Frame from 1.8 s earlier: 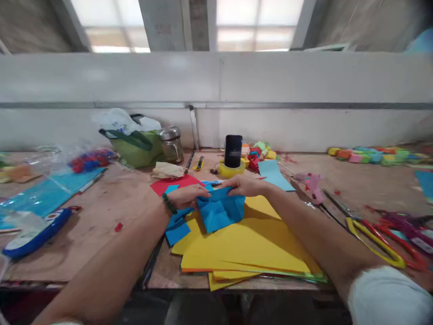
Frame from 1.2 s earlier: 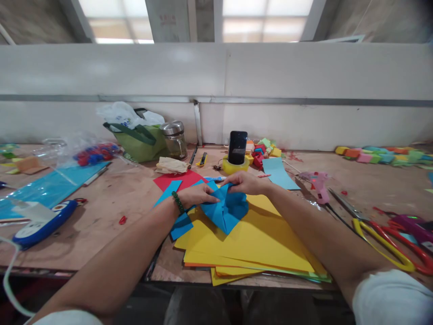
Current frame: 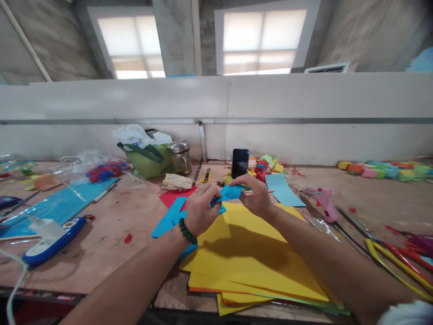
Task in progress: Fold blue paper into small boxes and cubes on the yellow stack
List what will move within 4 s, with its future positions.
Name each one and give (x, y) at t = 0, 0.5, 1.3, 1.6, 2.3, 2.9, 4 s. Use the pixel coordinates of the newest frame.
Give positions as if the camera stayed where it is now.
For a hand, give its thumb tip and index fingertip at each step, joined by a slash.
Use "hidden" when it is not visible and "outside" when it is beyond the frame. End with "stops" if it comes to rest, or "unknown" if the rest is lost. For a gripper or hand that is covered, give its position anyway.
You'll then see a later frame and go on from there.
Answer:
blue origami paper: (228, 194) (228, 190) (230, 211) (232, 211) (233, 210) (217, 196) (224, 200)
left hand: (208, 199)/(212, 200) (211, 194)/(217, 194) (213, 204)/(217, 198) (219, 206)/(221, 204) (224, 203)/(221, 207) (205, 187)/(200, 196) (213, 191)/(210, 197)
right hand: (229, 188)/(224, 185) (233, 181)/(227, 182) (229, 198)/(216, 181) (221, 198)/(216, 181) (221, 196)/(217, 184) (222, 207)/(219, 206) (222, 197)/(225, 193)

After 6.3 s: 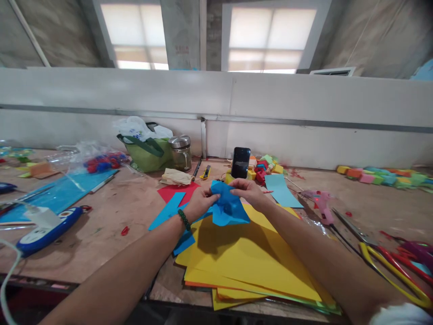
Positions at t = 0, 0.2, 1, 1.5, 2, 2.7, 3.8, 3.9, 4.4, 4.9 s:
blue origami paper: (227, 202) (227, 202) (226, 210) (230, 212) (227, 205) (229, 206) (229, 215) (228, 216) (228, 210) (230, 209)
right hand: (223, 191)/(223, 188) (223, 198)/(220, 188) (221, 196)/(222, 195) (221, 199)/(218, 200) (225, 195)/(222, 194) (228, 189)/(224, 190) (220, 197)/(215, 194) (220, 196)/(216, 195) (222, 192)/(220, 194) (221, 192)/(221, 195)

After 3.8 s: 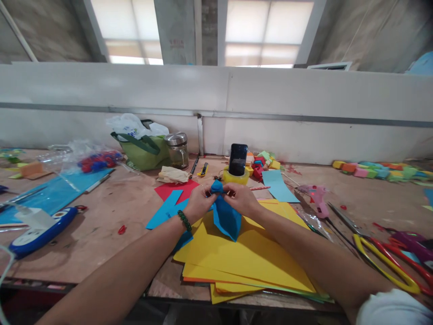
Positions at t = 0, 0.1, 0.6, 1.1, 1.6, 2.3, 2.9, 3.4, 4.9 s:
blue origami paper: (226, 211) (226, 212) (226, 206) (227, 206) (225, 205) (226, 202) (223, 213) (218, 206) (224, 209)
left hand: (213, 192)/(216, 194) (214, 194)/(216, 195) (211, 192)/(214, 191) (214, 193)/(216, 193) (212, 189)/(214, 191) (214, 195)/(216, 193) (214, 189)/(217, 192) (203, 183)/(208, 181) (213, 198)/(213, 203)
right hand: (218, 194)/(213, 191) (218, 193)/(213, 192) (219, 189)/(217, 191) (218, 189)/(218, 191) (217, 189)/(216, 186) (221, 189)/(220, 191) (219, 191)/(217, 191) (212, 193)/(210, 178) (216, 194)/(214, 192)

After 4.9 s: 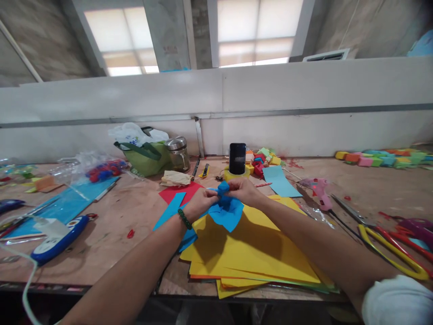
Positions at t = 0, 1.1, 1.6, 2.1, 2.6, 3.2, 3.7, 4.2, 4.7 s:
blue origami paper: (226, 208) (232, 219) (226, 214) (225, 207) (221, 220) (225, 219) (231, 222) (229, 215) (228, 215)
left hand: (215, 197)/(215, 202) (209, 178)/(224, 192) (211, 179)/(229, 188) (206, 179)/(225, 184) (221, 198)/(222, 197) (216, 197)/(218, 198) (216, 197)/(217, 201) (211, 177)/(228, 188) unknown

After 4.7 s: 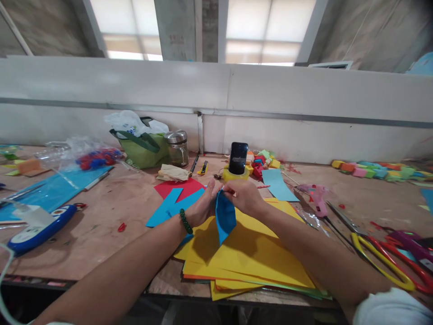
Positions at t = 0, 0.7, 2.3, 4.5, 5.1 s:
blue origami paper: (225, 215) (221, 177) (221, 192) (224, 190) (223, 196)
right hand: (221, 191)/(218, 193) (215, 187)/(219, 191) (229, 185)/(220, 188) (218, 191)/(214, 173) (219, 190)/(216, 172)

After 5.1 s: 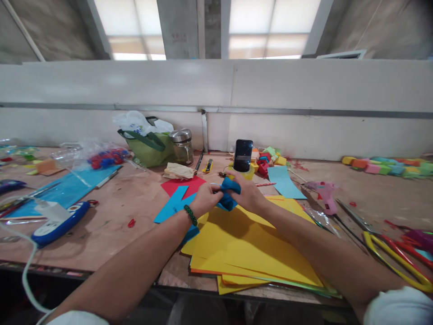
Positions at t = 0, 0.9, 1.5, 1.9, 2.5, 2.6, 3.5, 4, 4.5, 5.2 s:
blue origami paper: (229, 193) (223, 187) (219, 184) (217, 182) (216, 186) (218, 188) (226, 186) (226, 188) (228, 188) (234, 183)
left hand: (216, 191)/(220, 195) (215, 188)/(222, 188) (216, 183)/(215, 188) (217, 178)/(213, 181) (219, 189)/(213, 190) (217, 190)/(212, 191) (220, 189)/(225, 187) (219, 190)/(223, 191) (223, 184)/(222, 181) (222, 179)/(227, 176)
right hand: (224, 187)/(221, 169) (226, 187)/(219, 189) (219, 187)/(225, 187) (223, 177)/(221, 180) (218, 189)/(217, 188) (220, 191)/(217, 190) (223, 187)/(220, 188) (222, 177)/(223, 180) (223, 184)/(222, 185) (226, 180)/(226, 183)

